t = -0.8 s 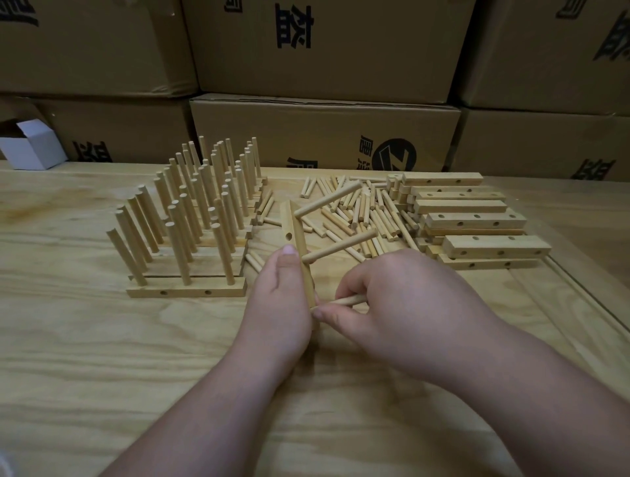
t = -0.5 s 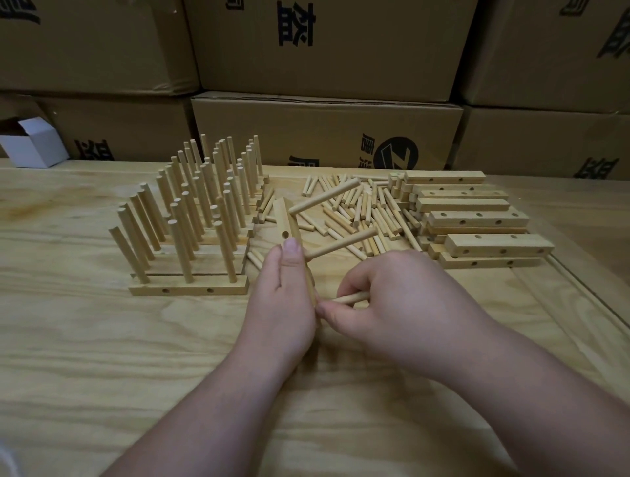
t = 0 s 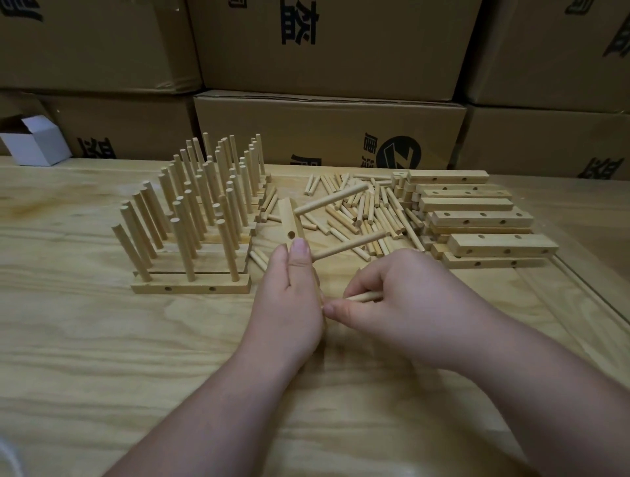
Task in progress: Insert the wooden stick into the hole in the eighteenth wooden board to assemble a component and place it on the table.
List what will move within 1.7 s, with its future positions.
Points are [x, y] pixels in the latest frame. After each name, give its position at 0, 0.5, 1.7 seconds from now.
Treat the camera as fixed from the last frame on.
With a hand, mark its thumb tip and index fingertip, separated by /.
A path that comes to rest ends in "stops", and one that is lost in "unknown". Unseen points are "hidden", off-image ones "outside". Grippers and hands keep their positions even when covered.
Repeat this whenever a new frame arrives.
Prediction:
round wooden stick: [365, 297] [357, 304] [379, 230]
left hand: [293, 237]/[313, 268] [295, 239]/[317, 271] [315, 244]/[317, 241]
right hand: [319, 302]/[340, 314] [335, 309]/[358, 332] [357, 274]/[353, 254]

